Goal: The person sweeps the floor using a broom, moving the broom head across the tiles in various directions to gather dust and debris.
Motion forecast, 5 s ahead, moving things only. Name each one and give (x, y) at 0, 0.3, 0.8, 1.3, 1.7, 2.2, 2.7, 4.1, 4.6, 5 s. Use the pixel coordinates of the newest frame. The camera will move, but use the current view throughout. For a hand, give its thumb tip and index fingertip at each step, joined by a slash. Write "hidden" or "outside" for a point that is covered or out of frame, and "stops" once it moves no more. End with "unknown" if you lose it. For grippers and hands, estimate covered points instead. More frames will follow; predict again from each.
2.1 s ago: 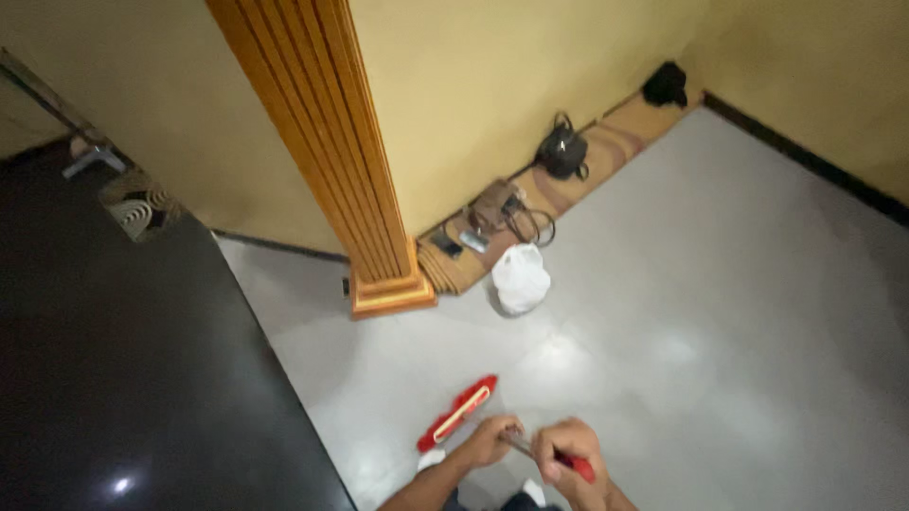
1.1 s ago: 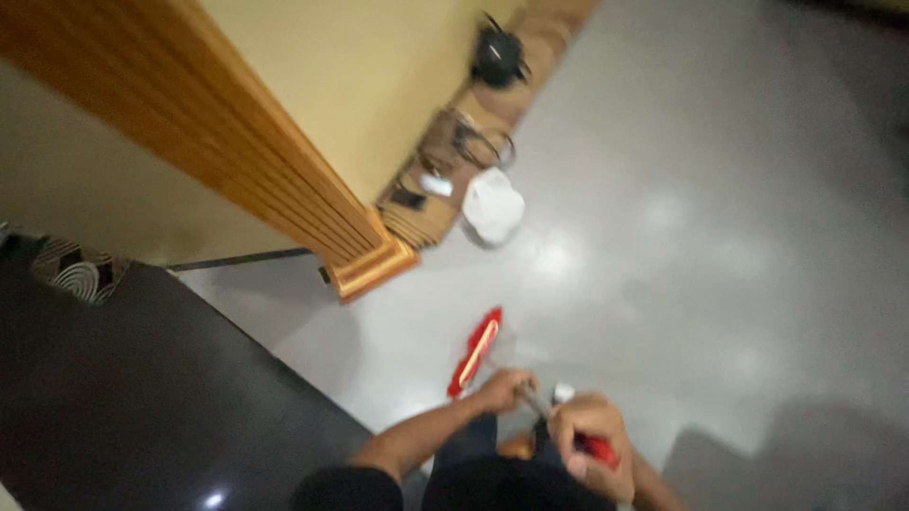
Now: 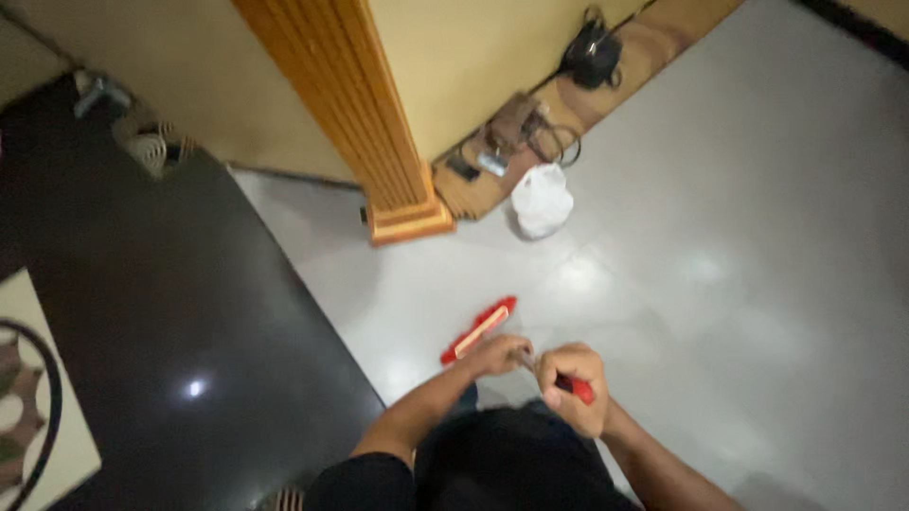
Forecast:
red broom with metal handle: (523, 358) (509, 341) (515, 343) (506, 345) (485, 334) (479, 327) (478, 329) (453, 307) (448, 337) (437, 345)
left hand: (523, 364)/(536, 354) (511, 341)/(518, 335) (510, 345)/(519, 338) (507, 353)/(517, 347) (490, 343)/(500, 339) (487, 336)/(494, 330) (488, 328)/(495, 326) (476, 315)/(480, 317) (468, 332)/(472, 324) (459, 332)/(461, 328)
right hand: (544, 395)/(557, 395) (539, 395)/(552, 395) (558, 385)/(561, 392) (529, 392)/(532, 398) (490, 360)/(498, 367) (474, 364)/(492, 362) (484, 369)/(498, 371) (430, 332)/(447, 335) (444, 396)/(463, 386) (434, 415)/(453, 403)

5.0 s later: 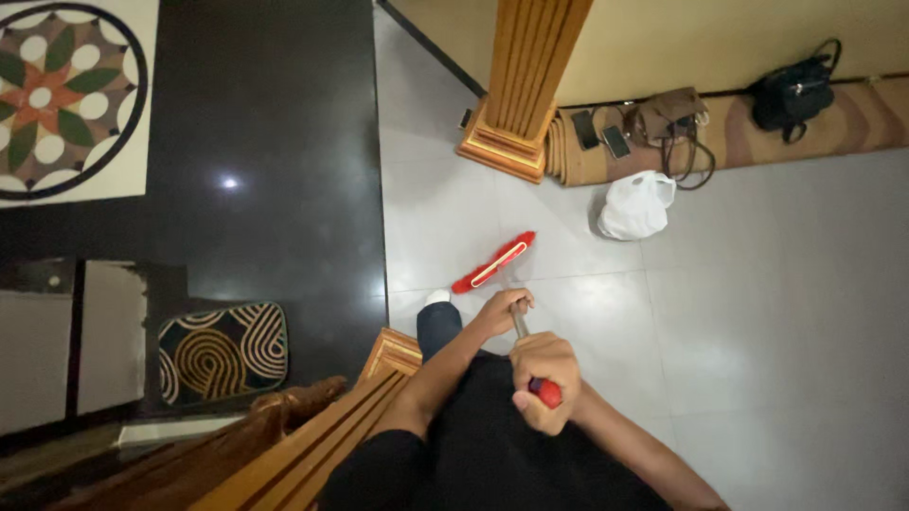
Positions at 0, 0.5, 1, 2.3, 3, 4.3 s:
red broom with metal handle: (517, 317) (527, 295) (516, 284) (549, 286) (553, 275) (536, 287)
left hand: (525, 310)/(529, 309) (530, 294)/(540, 294) (519, 293)/(532, 291) (544, 295)/(551, 292) (546, 288)/(552, 290) (538, 293)/(545, 291)
right hand: (516, 392)/(534, 391) (535, 333)/(543, 342) (519, 324)/(523, 331) (573, 326)/(580, 334) (583, 307)/(581, 315) (551, 338)/(566, 347)

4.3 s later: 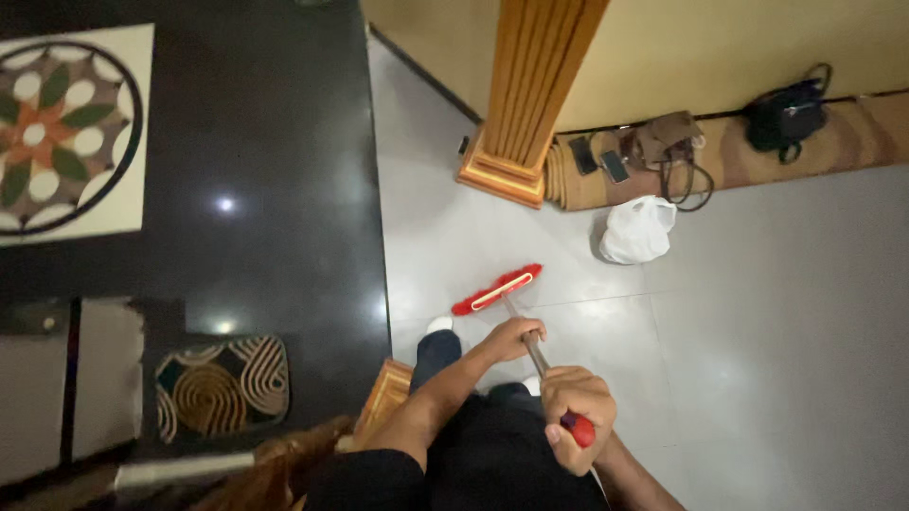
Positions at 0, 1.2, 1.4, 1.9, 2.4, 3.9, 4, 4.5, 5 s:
red broom with metal handle: (533, 346) (522, 340) (513, 340) (488, 330) (504, 324) (489, 315) (490, 315) (487, 311) (494, 314)
left hand: (536, 341)/(543, 339) (530, 330)/(535, 333) (523, 334)/(529, 333) (510, 332)/(513, 329) (523, 325)/(524, 324) (509, 321)/(516, 320) (507, 324)/(513, 322) (512, 317)/(516, 316) (509, 311)/(513, 312)
right hand: (548, 421)/(564, 427) (524, 404)/(531, 407) (505, 396)/(515, 402) (457, 365)/(468, 370) (488, 368)/(502, 374) (458, 344)/(471, 351) (452, 338)/(465, 347) (446, 350)/(462, 355) (489, 372)/(503, 369)

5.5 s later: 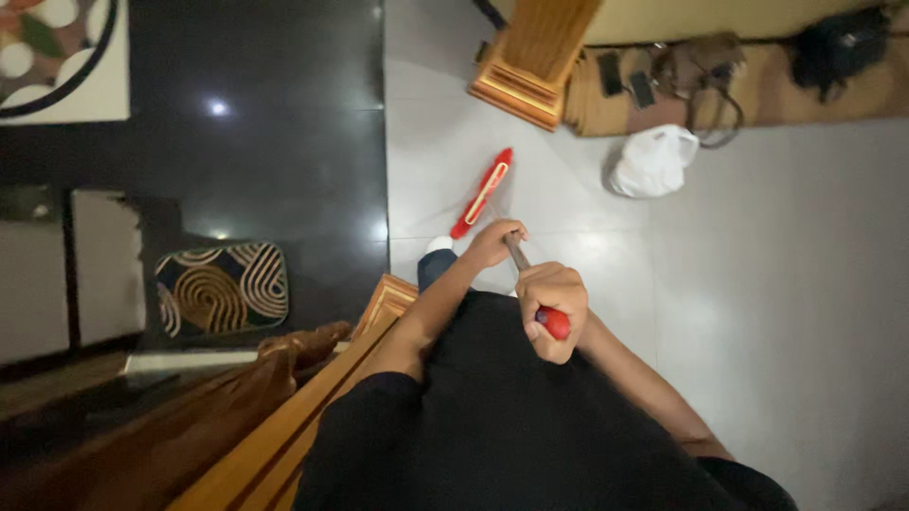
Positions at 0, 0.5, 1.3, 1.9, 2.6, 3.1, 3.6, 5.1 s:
red broom with metal handle: (514, 247) (519, 233) (501, 234) (515, 251) (535, 283) (536, 289) (537, 289) (504, 293)
left hand: (518, 240)/(523, 239) (529, 231)/(531, 232) (521, 235)/(522, 238) (530, 242)/(532, 243) (540, 259)/(540, 260) (536, 264)/(539, 264) (539, 269)/(540, 272) (513, 265)/(513, 263)
right hand: (527, 320)/(540, 323) (528, 306)/(540, 311) (464, 298)/(475, 306) (490, 315)/(502, 321) (542, 394)/(558, 389) (548, 391)/(559, 389) (547, 381)/(551, 379) (542, 436)/(545, 409)

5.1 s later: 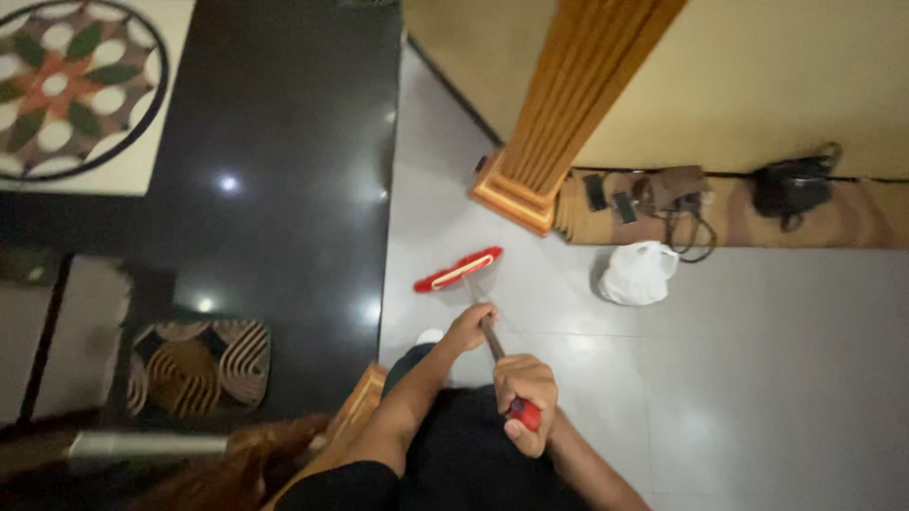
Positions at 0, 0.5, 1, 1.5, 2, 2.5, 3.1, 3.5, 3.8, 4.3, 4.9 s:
red broom with metal handle: (487, 331) (484, 322) (495, 306) (490, 330) (578, 421) (688, 497) (786, 424) (835, 412) (832, 394) outside outside
left hand: (499, 323)/(499, 319) (490, 317)/(492, 309) (502, 316)/(508, 311) (492, 343)/(498, 343) (559, 421)/(575, 425) (641, 474)/(657, 480) (741, 414)/(725, 413) (777, 404)/(760, 405) (783, 394)/(772, 383) (898, 441)/(898, 444) outside
right hand: (507, 422)/(513, 410) (525, 395)/(525, 397) (544, 357)/(534, 360) (536, 406)/(524, 394) outside outside outside outside outside outside outside

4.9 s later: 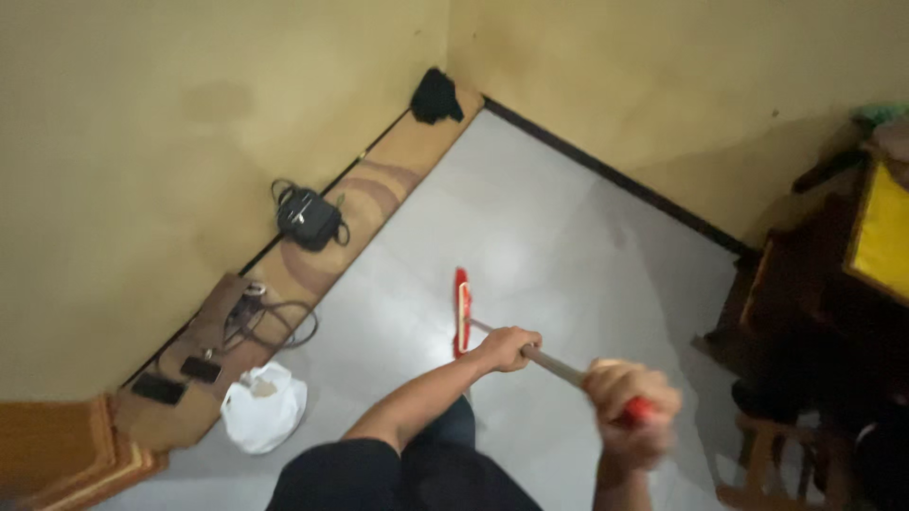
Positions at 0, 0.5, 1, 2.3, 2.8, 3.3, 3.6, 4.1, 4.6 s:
red broom with metal handle: (535, 355) (472, 252) (476, 162) (425, 144) (365, 236) (302, 338) (262, 365) (200, 398) (131, 489)
left hand: (523, 354)/(534, 350) (475, 251)/(479, 257) (482, 190)/(478, 191) (416, 171)/(418, 181) (360, 252)/(358, 249) (304, 344)/(295, 343) (276, 361)/(262, 369) (233, 400)/(218, 400) (168, 474)/(152, 473)
right hand: (649, 415)/(615, 421) (494, 243)/(495, 262) (500, 107)/(503, 115) (464, 46)/(455, 66) (411, 153)/(394, 167) (335, 267)/(325, 278) (265, 328)/(255, 336) (196, 363)/(167, 377) (147, 439)/(102, 475)

